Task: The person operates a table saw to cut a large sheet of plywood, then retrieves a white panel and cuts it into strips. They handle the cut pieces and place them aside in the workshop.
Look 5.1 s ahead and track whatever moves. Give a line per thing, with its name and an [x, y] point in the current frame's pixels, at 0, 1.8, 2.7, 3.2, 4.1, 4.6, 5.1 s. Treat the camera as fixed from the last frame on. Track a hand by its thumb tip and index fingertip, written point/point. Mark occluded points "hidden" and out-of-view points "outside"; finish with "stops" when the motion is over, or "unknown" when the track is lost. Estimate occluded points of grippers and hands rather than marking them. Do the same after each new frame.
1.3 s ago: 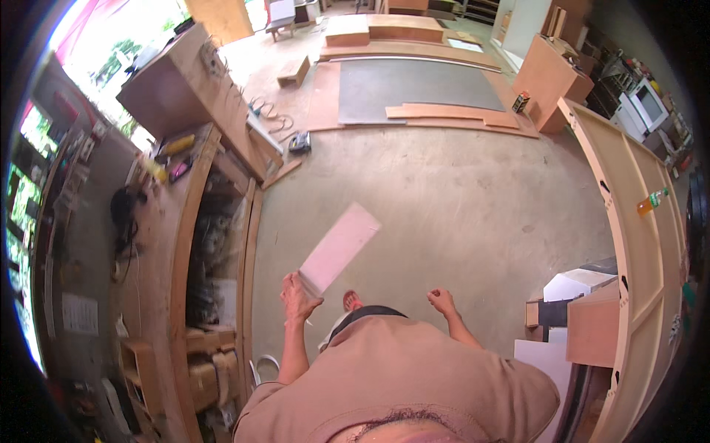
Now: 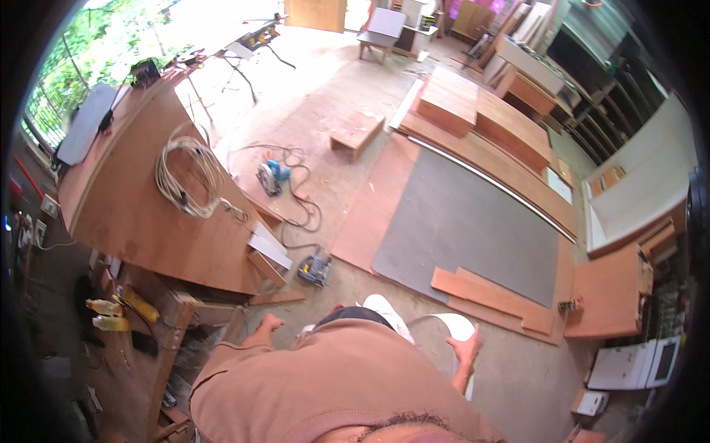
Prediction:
long white laminate strip: [457, 328] [243, 26] [227, 55] [228, 57] [223, 56] [228, 50] [238, 21]
left hand: [287, 322]/[279, 324] [244, 25]/[232, 26] [229, 56]/[225, 57] [235, 59]/[229, 60] [231, 57]/[226, 58] [237, 49]/[231, 52] [244, 20]/[237, 22]
right hand: [449, 341]/[479, 324] [289, 29]/[290, 24] [300, 28]/[302, 30] [271, 27]/[271, 29] [269, 22]/[269, 21] stops

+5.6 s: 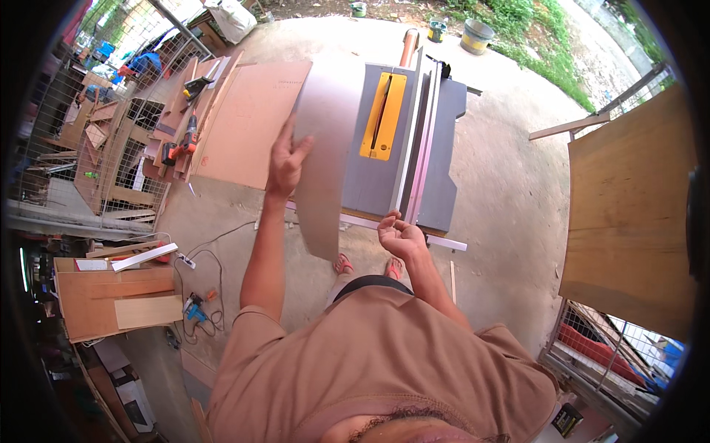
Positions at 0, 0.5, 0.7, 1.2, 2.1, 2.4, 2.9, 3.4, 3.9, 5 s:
long white laminate strip: [322, 155] [389, 164] [399, 172] [401, 175] [402, 169] [404, 166] [398, 170] [393, 164] [380, 144] [387, 147]
left hand: [312, 138]/[305, 111] [383, 157]/[373, 138] [395, 171]/[383, 148] [394, 174]/[384, 150] [407, 186]/[397, 184] [417, 189]/[401, 185] [429, 207]/[399, 191] [426, 202]/[392, 183] [394, 205]/[366, 209] [415, 219]/[373, 212]
right hand: [395, 220]/[398, 213] [397, 218]/[400, 212] [401, 220]/[403, 215] [396, 218]/[395, 215] [431, 185]/[425, 189] [427, 157]/[441, 160] [429, 155]/[432, 163] [423, 152]/[429, 152] [494, 179]/[491, 179] [441, 85]/[408, 69]

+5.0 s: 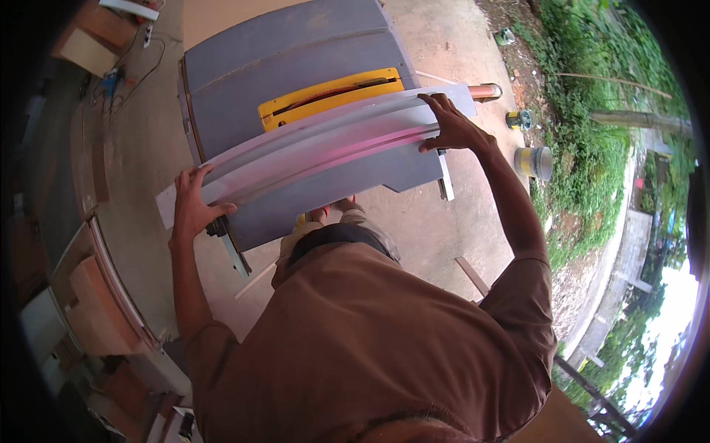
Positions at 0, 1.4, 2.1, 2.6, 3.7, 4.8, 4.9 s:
long white laminate strip: [311, 126] [320, 142] stops
aluminium table saw rip fence: [324, 153] [327, 169] [336, 166] [327, 172] stops
left hand: [231, 211]/[208, 166] [229, 220]/[224, 175] [168, 220]/[182, 217] [178, 234]/[189, 232] [192, 248]/[200, 238] [180, 247]/[187, 241] [179, 248]/[186, 242]
right hand: [423, 147]/[420, 96] [421, 149]/[406, 114] [456, 114]/[439, 131] [440, 125]/[435, 145] [440, 148]/[435, 146] [456, 120]/[452, 139] [461, 118]/[455, 136]

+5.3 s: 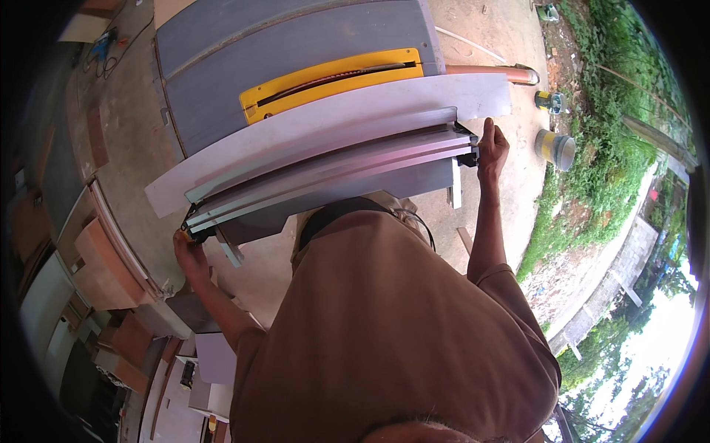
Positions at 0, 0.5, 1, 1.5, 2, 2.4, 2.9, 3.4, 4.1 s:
aluminium table saw rip fence: [331, 168] [333, 168] [340, 165] [344, 171] [345, 181] [337, 193] [339, 192] [342, 193] [347, 190]
left hand: [177, 236]/[182, 227] [202, 187]/[186, 172] [284, 176]/[279, 145] [276, 204]/[280, 149] [283, 219]/[280, 169] [286, 224]/[288, 181] [282, 225]/[288, 182] [302, 235]/[293, 178] [298, 229]/[299, 175]
right hand: [489, 118]/[483, 140] [486, 121]/[480, 142] [488, 122]/[482, 145] [498, 128]/[483, 148] [499, 133]/[489, 155] [413, 210]/[416, 156] [427, 184]/[405, 166] [420, 192]/[405, 179] [415, 189]/[409, 182]

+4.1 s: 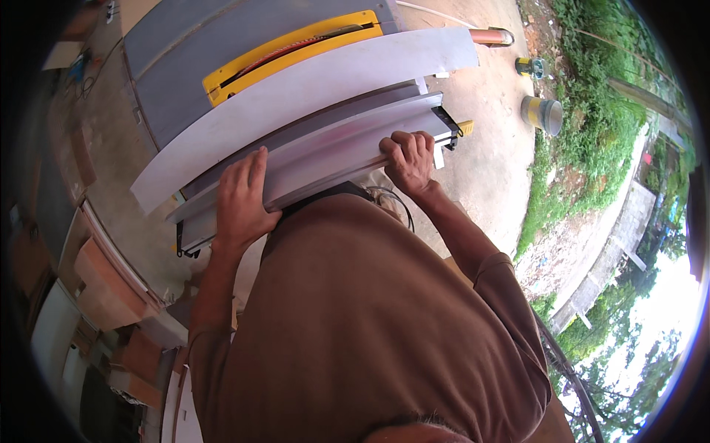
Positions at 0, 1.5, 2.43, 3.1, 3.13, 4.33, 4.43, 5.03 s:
aluminium table saw rip fence: [316, 157] [286, 153] [288, 150] [285, 155] [285, 155] [293, 139] stops
left hand: [272, 206]/[265, 147] [266, 167]/[266, 153] [281, 168]/[276, 148] [243, 193]/[243, 180] [242, 191]/[241, 178] [177, 230]/[193, 207] [179, 228]/[193, 207] [195, 217]/[200, 207]
right hand: [390, 150]/[381, 142] [393, 122]/[378, 108] [384, 120]/[377, 109] [401, 124]/[395, 112] [400, 125]/[394, 111] [467, 97]/[467, 90] [462, 98]/[460, 95] [479, 90]/[459, 82]

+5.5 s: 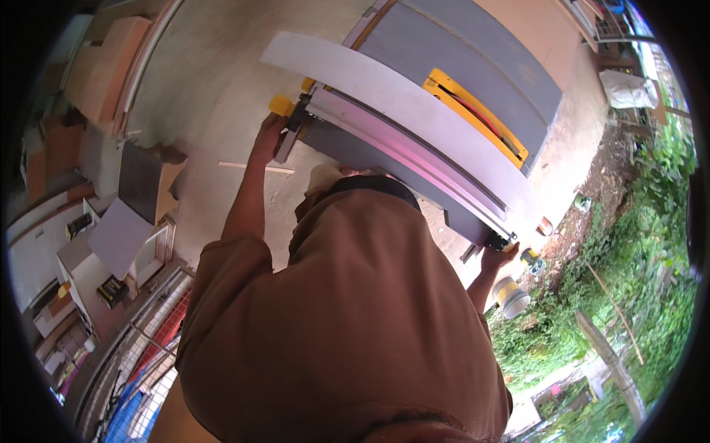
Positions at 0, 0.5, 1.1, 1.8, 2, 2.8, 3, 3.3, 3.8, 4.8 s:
aluminium table saw rip fence: [413, 153] [406, 155] [413, 156] [419, 163] [412, 157] [424, 139] [422, 140] [427, 143] [438, 146] [417, 157]
left hand: [285, 117]/[291, 111] [291, 113]/[298, 110] [286, 114]/[293, 107] [284, 103]/[289, 103] [285, 106]/[287, 104] [290, 81]/[292, 81] [289, 83]/[290, 82] [280, 83]/[284, 82] [266, 80]/[268, 78] [233, 83]/[242, 72]
right hand: [510, 240]/[515, 237] [513, 246]/[505, 239] [509, 238]/[502, 232] [513, 236]/[507, 235] [520, 236]/[514, 235] [534, 219]/[529, 218] [534, 219]/[529, 217] [530, 215]/[528, 215] [530, 211]/[523, 209] [511, 217]/[509, 223]

